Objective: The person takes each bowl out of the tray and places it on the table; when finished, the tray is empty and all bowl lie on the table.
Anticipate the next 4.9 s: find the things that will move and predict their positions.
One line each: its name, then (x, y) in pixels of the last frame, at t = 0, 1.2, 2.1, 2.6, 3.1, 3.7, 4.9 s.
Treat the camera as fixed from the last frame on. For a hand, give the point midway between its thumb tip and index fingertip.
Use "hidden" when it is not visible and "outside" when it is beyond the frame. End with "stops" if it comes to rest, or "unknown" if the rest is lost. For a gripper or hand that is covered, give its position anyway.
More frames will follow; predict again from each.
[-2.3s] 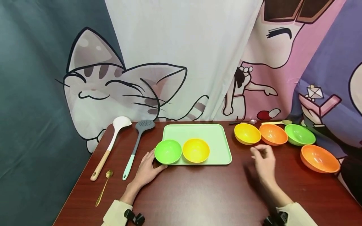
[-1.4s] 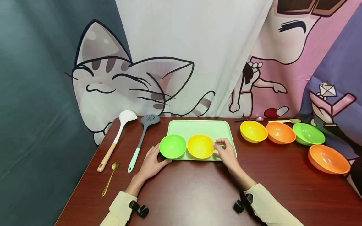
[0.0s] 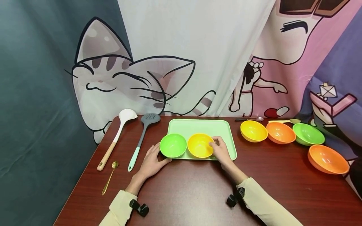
yellow bowl: (201, 146) (219, 148) (253, 154) (264, 156) (279, 157) (292, 157) (297, 155)
right hand: (210, 141) (229, 142) (265, 150) (277, 153) (294, 157) (309, 164) (314, 165)

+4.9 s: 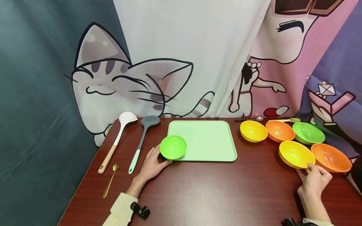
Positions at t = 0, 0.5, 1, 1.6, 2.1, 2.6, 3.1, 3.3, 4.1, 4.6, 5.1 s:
green bowl: (173, 148) (173, 148) (173, 148) (173, 148) (173, 147) (181, 146) (203, 149) (215, 151) (253, 158) (261, 156) (261, 155)
right hand: (315, 164) (325, 171) (280, 152) (199, 143) (183, 144) (191, 142) (212, 142) (225, 144) (269, 159) (277, 162) (276, 162)

